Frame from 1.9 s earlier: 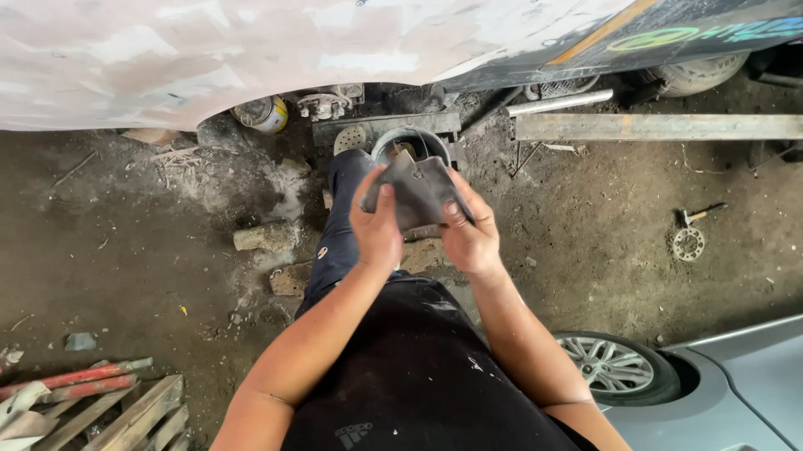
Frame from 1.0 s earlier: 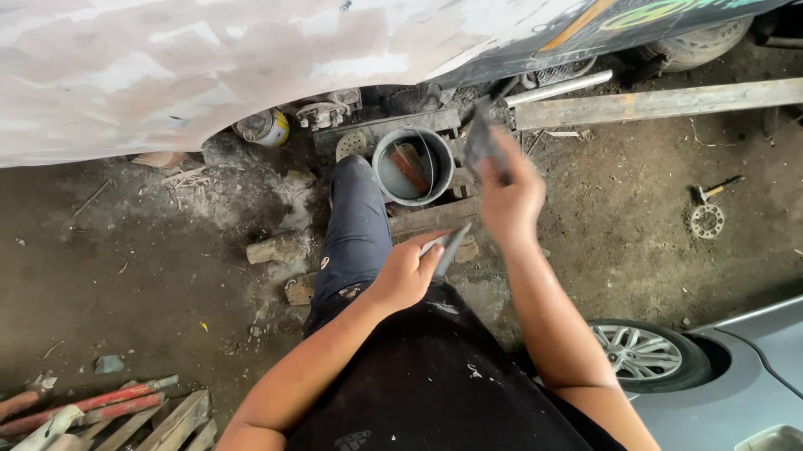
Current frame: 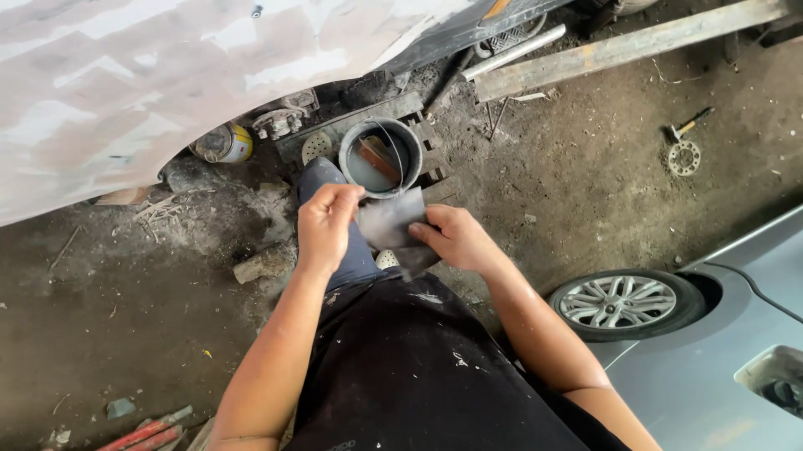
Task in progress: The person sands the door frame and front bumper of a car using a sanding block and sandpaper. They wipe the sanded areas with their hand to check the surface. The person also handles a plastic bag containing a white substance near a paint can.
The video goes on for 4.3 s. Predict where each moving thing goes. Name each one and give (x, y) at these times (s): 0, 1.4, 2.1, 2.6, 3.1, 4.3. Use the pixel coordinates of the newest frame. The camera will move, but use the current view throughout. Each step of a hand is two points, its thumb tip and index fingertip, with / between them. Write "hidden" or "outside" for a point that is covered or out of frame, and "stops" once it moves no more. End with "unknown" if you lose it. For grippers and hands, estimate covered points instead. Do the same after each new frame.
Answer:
thin grey metal spreader sheet: (408, 238) (411, 222) (369, 212) (279, 251) (379, 178) (349, 164)
thin blue-grey metal spreader sheet: (389, 218) (424, 182) (320, 212) (304, 195) (330, 215) (305, 223)
left hand: (355, 191)/(363, 192) (286, 271)/(317, 271) (317, 240)/(331, 167) (248, 188)/(313, 162) (335, 222)/(360, 206) (302, 243)/(307, 210)
right hand: (413, 230)/(421, 229) (437, 196)/(431, 206) (380, 217)/(384, 177) (296, 273)/(274, 230) (375, 192)/(380, 195) (359, 187)/(350, 156)

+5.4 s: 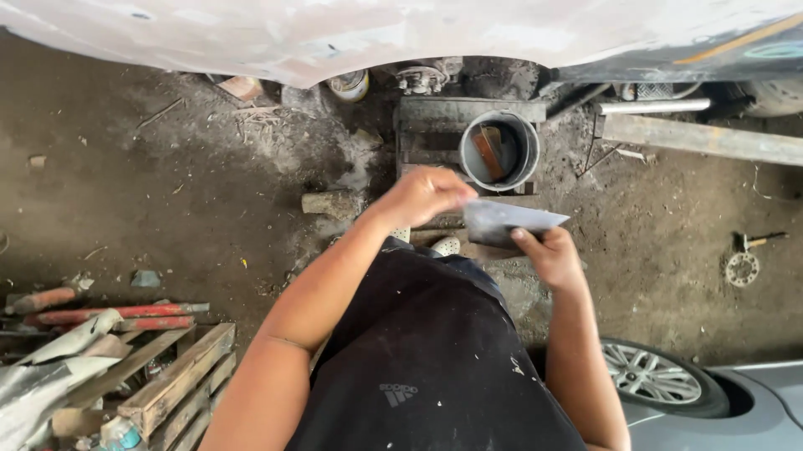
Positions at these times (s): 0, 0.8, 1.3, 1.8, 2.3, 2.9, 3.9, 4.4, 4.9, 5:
thin grey metal spreader sheet: (504, 234) (557, 216) (539, 197) (505, 224) (514, 194) (481, 245) (537, 240) (471, 162) (289, 268) (264, 275)
thin blue-grey metal spreader sheet: (514, 217) (503, 216) (495, 216) (472, 152) (499, 180) (464, 161) (487, 188) (495, 196) (337, 250) (300, 263)
left hand: (467, 196)/(473, 199) (467, 223)/(450, 218) (455, 275)/(452, 227) (490, 176)/(481, 116) (508, 189)/(511, 167) (467, 167)/(473, 157) (450, 240)/(444, 241) (409, 317)/(406, 316) (334, 337)/(339, 331) (288, 325)/(279, 318)
right hand: (513, 233)/(509, 227) (565, 222)/(558, 220) (556, 214)/(534, 204) (501, 243)/(507, 229) (501, 210)/(500, 194) (498, 230)/(506, 208) (546, 239)/(539, 236) (482, 169)/(499, 159) (295, 263)/(292, 262) (265, 260)/(270, 264)

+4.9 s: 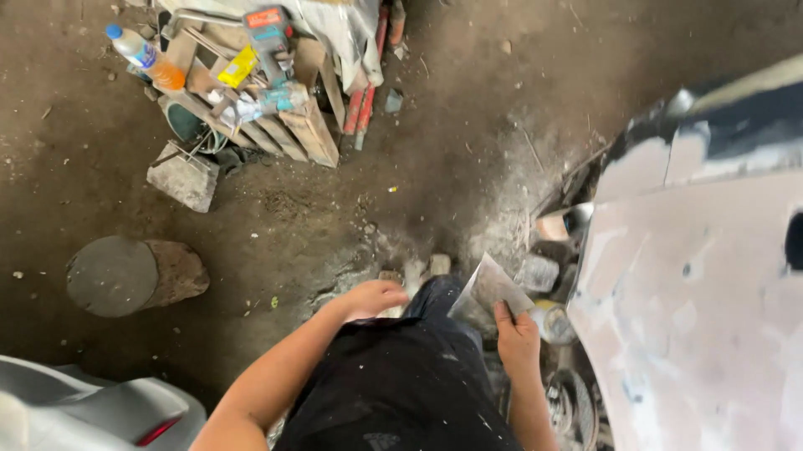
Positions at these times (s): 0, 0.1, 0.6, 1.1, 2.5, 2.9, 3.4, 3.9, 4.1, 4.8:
thin grey metal spreader sheet: (493, 294) (491, 270) (511, 149) outside outside outside outside outside outside outside
thin blue-grey metal spreader sheet: (487, 329) (486, 295) (480, 112) outside outside outside outside outside outside outside
left hand: (406, 303)/(401, 298) (440, 278)/(439, 261) (475, 133)/(482, 137) outside outside outside outside outside outside outside
right hand: (500, 305)/(496, 296) (508, 280)/(497, 276) (519, 151)/(512, 158) (461, 0)/(459, 0) outside outside outside outside outside outside

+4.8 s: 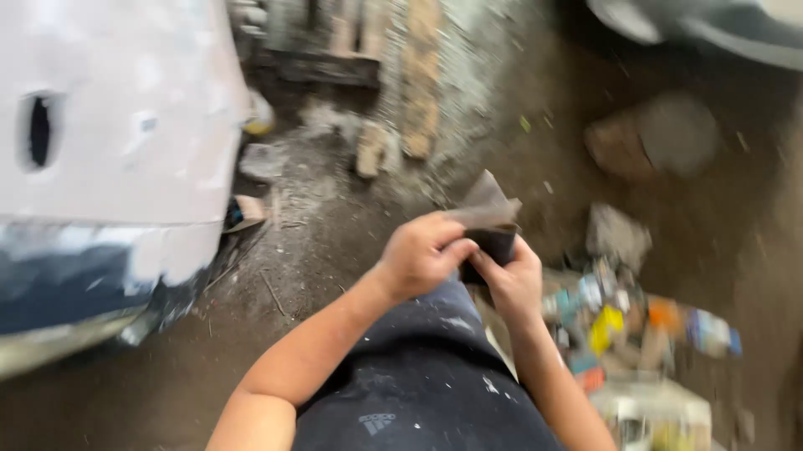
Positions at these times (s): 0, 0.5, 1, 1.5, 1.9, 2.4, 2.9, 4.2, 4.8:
thin grey metal spreader sheet: (484, 214) (423, 98) outside outside outside outside outside outside outside
thin blue-grey metal spreader sheet: (483, 193) (421, 81) outside outside outside outside hidden hidden hidden
dark sandpaper piece: (489, 251) (440, 151) outside outside outside outside outside outside outside
left hand: (472, 248)/(470, 237) (418, 118)/(414, 125) outside outside outside outside outside outside outside
right hand: (473, 250)/(478, 239) (457, 114)/(456, 110) outside outside outside outside outside outside outside

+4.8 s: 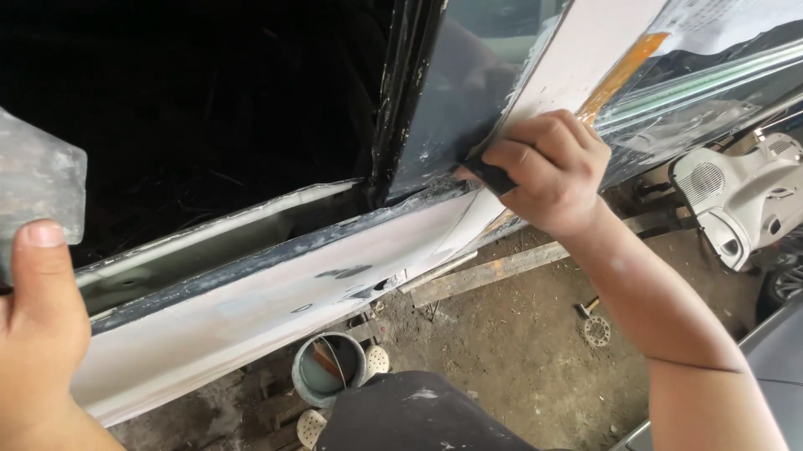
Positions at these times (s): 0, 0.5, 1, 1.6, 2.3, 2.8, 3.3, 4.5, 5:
thin grey metal spreader sheet: (38, 185) (43, 191) (45, 177) (51, 149) (136, 128) (380, 241) (390, 254) (390, 243) (391, 245)
thin blue-grey metal spreader sheet: hidden hidden hidden hidden hidden (390, 199) (413, 227) stops
dark sandpaper piece: (491, 170) (438, 186) (450, 179) (440, 208) (453, 208) (465, 174) (483, 168) (428, 156) (533, 142)
left hand: (44, 268)/(55, 276) (34, 271)/(46, 268) (29, 223)/(38, 223) (53, 235)/(67, 250) (156, 210)/(108, 161) (335, 236)/(352, 235) (360, 251)/(370, 255) (362, 248)/(368, 254) (360, 245)/(368, 254)
right hand: (440, 169)/(478, 153) (443, 177)/(460, 160) (428, 168)/(454, 153) (421, 187)/(421, 171) (464, 174)/(466, 167) (454, 161)/(450, 151) (474, 165)/(464, 144) (451, 150)/(442, 144) (512, 135)/(523, 134)

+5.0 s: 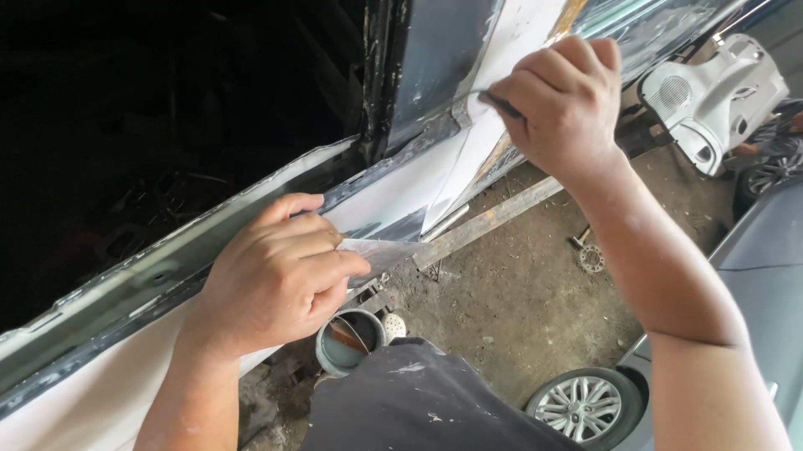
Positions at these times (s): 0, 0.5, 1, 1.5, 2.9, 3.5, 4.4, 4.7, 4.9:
thin grey metal spreader sheet: (376, 257) (378, 253) (380, 257) (373, 259) (371, 269) (319, 259) (364, 188) (338, 211) (329, 212)
thin blue-grey metal spreader sheet: (399, 229) (395, 227) (398, 228) (391, 230) (384, 219) (280, 234) (351, 141) (323, 149) (323, 154)
dark sandpaper piece: (501, 104) (484, 109) (468, 114) (539, 82) (442, 280) (276, 306) (376, 226) (420, 121) outside
left hand: (344, 264)/(354, 272) (342, 262)/(352, 267) (345, 262)/(354, 268) (343, 264)/(352, 270) (370, 310)/(368, 273) (283, 305)/(271, 276) (357, 218)/(334, 222) (324, 224)/(310, 218) (317, 225)/(304, 220)
right hand: (476, 102)/(489, 98) (443, 105)/(454, 100) (454, 105)/(485, 97) (494, 85)/(522, 83) (460, 262)/(482, 222) unknown

